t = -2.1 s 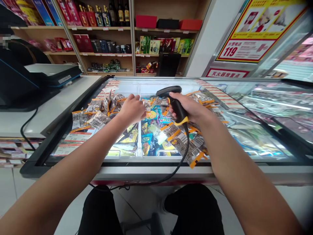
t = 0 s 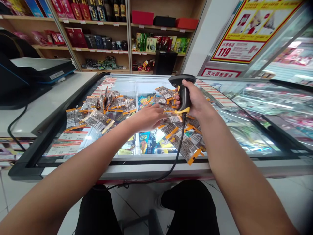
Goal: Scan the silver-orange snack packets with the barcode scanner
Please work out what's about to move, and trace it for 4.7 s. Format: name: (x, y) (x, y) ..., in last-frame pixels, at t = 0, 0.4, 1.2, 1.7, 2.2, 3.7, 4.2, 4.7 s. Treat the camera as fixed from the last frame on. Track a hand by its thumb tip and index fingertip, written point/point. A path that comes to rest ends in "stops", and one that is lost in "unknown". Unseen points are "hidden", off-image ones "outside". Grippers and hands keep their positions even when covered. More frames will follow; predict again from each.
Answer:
black and yellow barcode scanner: (183, 93) (181, 94) (169, 108) (180, 94) (178, 96) (173, 106) (176, 99) (179, 97)
silver-orange snack packet: (169, 114) (150, 118) (140, 104) (122, 100) stops
silver-orange snack packet: hidden (159, 100) (159, 100) (159, 100) (152, 100) (138, 102) (138, 102) hidden
silver-orange snack packet: hidden hidden hidden (166, 108) (166, 108) (160, 111) (141, 107) (132, 107)
left hand: (161, 122)/(167, 120) (149, 123)/(152, 115) (139, 109)/(138, 104) (148, 111)/(151, 107) (147, 109)/(151, 107) (169, 129)/(161, 117) (161, 122)/(153, 109) (166, 118)/(163, 110)
right hand: (181, 76)/(175, 89) (178, 80)/(172, 91) (161, 100)/(164, 109) (177, 79)/(173, 89) (174, 82)/(171, 92) (164, 99)/(167, 107) (169, 92)/(170, 100) (173, 85)/(173, 93)

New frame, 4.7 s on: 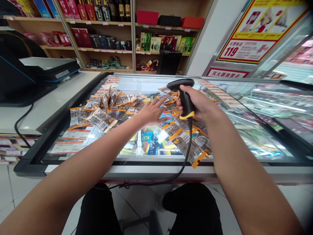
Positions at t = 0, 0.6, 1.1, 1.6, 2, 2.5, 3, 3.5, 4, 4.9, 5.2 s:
black and yellow barcode scanner: (184, 97) (181, 102) (176, 105) (178, 103) (184, 97) (182, 103) (179, 104) (190, 94) (184, 100) (177, 107) (178, 104)
silver-orange snack packet: (169, 106) (159, 105) (157, 108) (150, 104) (139, 100) (133, 101) hidden hidden hidden hidden hidden
silver-orange snack packet: hidden hidden hidden hidden (168, 103) (151, 99) (145, 99) (136, 103) hidden hidden hidden
silver-orange snack packet: (173, 130) (173, 130) (173, 130) (173, 130) (173, 130) (173, 130) (173, 130) (173, 130) (162, 121) (159, 111) (153, 103)
left hand: (169, 119)/(167, 110) (170, 129)/(157, 121) (177, 133)/(165, 114) (172, 126)/(157, 116) (162, 115)/(155, 108) (158, 115)/(154, 107) (154, 113)/(152, 105) (170, 126)/(171, 120) (152, 115)/(161, 112) (173, 133)/(167, 117) (167, 125)/(158, 110)
right hand: (178, 85)/(177, 93) (172, 93)/(173, 102) (167, 97)/(171, 107) (170, 94)/(172, 105) (179, 85)/(178, 96) (173, 94)/(176, 102) (170, 94)/(173, 103) (185, 79)/(182, 90) (175, 90)/(177, 101) (166, 99)/(170, 106) (170, 95)/(173, 104)

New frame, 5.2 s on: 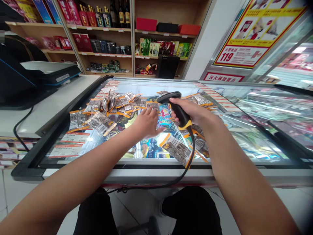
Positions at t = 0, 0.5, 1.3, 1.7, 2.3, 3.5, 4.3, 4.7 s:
black and yellow barcode scanner: (177, 108) (183, 102) (179, 112) (179, 112) (189, 96) (209, 86) (186, 102) (183, 110)
silver-orange snack packet: (177, 149) (179, 151) (148, 111) (149, 111) (143, 109) (139, 108) hidden hidden
silver-orange snack packet: hidden hidden hidden hidden hidden (181, 101) (156, 112) (150, 113)
left hand: (166, 128)/(157, 113) (173, 154)/(177, 142) (148, 116)/(149, 110) (148, 116)/(149, 110) (152, 116)/(150, 106) (185, 103)/(178, 101) (163, 121)/(158, 113) (154, 121)/(151, 112)
right hand: (168, 99)/(171, 107) (176, 89)/(178, 99) (167, 103)/(172, 113) (167, 103)/(172, 111) (185, 82)/(184, 93) (214, 68)/(202, 81) (178, 91)/(179, 101) (173, 100)/(178, 110)

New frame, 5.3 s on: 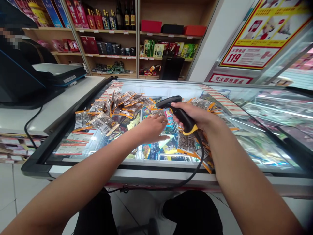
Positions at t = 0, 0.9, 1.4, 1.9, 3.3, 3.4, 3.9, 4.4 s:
black and yellow barcode scanner: (179, 112) (181, 106) (182, 106) (195, 99) (184, 122) (185, 123) (192, 112) (234, 121)
silver-orange snack packet: (158, 115) (148, 113) (135, 106) (135, 109) hidden hidden hidden hidden
silver-orange snack packet: (186, 144) (186, 144) (186, 144) (186, 144) (153, 123) (154, 123) (143, 136) (129, 136)
left hand: (170, 137)/(166, 124) (158, 115)/(154, 104) (148, 110)/(143, 102) (170, 127)/(174, 122) (152, 128)/(152, 114) (154, 128)/(152, 114) (153, 142)/(151, 129) (131, 148)/(145, 141)
right hand: (169, 104)/(174, 114) (175, 96)/(177, 105) (175, 96)/(177, 105) (190, 86)/(188, 97) (172, 114)/(179, 126) (174, 115)/(181, 128) (184, 101)/(186, 115) (237, 106)/(219, 116)

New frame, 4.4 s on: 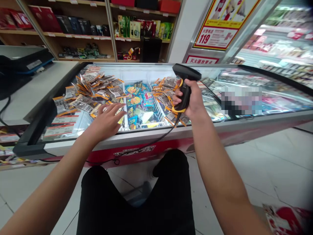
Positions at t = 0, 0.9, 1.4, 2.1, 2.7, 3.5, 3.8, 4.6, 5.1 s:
black and yellow barcode scanner: (185, 85) (171, 119) (158, 132) (201, 115) (191, 114) (190, 115) (188, 115) (163, 118) (171, 112)
silver-orange snack packet: (113, 112) (100, 112) (100, 112) hidden hidden hidden hidden hidden hidden
silver-orange snack packet: hidden (132, 108) (132, 113) (115, 111) (113, 115) (113, 115) hidden hidden hidden
silver-orange snack packet: hidden hidden hidden hidden (164, 100) (155, 103) (135, 104) (129, 103) (114, 108)
left hand: (117, 121)/(128, 114) (127, 121)/(129, 121) (129, 124)/(135, 118) (121, 120)/(121, 117) (161, 116)/(169, 106) (156, 117)/(158, 116) (139, 113)/(140, 110) (129, 112)/(131, 105) (142, 118)/(147, 108)
right hand: (184, 73)/(178, 84) (164, 112)/(165, 118) (151, 128)/(156, 134) (201, 110)/(195, 115) (188, 108)/(187, 115) (185, 109)/(184, 115) (182, 110)/(182, 115) (155, 113)/(159, 118) (168, 104)/(165, 111)

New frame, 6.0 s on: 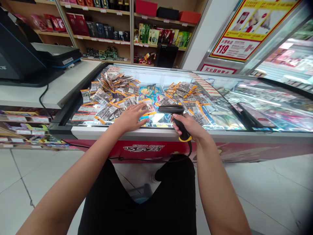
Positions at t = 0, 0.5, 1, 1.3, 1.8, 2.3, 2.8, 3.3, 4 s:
black and yellow barcode scanner: (176, 118) (176, 120) (185, 116) (185, 115) (179, 117) (179, 117) (201, 109) (192, 111) (180, 116)
silver-orange snack packet: (148, 108) (148, 107) (137, 105) (134, 103) hidden hidden hidden hidden hidden
silver-orange snack packet: hidden hidden (165, 103) (165, 103) (149, 102) (147, 102) (141, 101) hidden hidden
silver-orange snack packet: hidden hidden hidden hidden hidden hidden (169, 94) (165, 87) (158, 104)
left hand: (148, 120)/(151, 111) (147, 118)/(149, 110) (141, 113)/(139, 109) (159, 115)/(162, 106) (148, 110)/(152, 105) (145, 108)/(148, 105) (165, 106)/(166, 103) (158, 89)/(162, 86) (154, 104)/(157, 103)
right hand: (170, 114)/(173, 121) (170, 115)/(172, 122) (182, 109)/(178, 115) (183, 108)/(179, 114) (173, 111)/(174, 118) (174, 111)/(174, 118) (203, 102)/(195, 109) (192, 105)/(185, 111) (175, 110)/(176, 117)

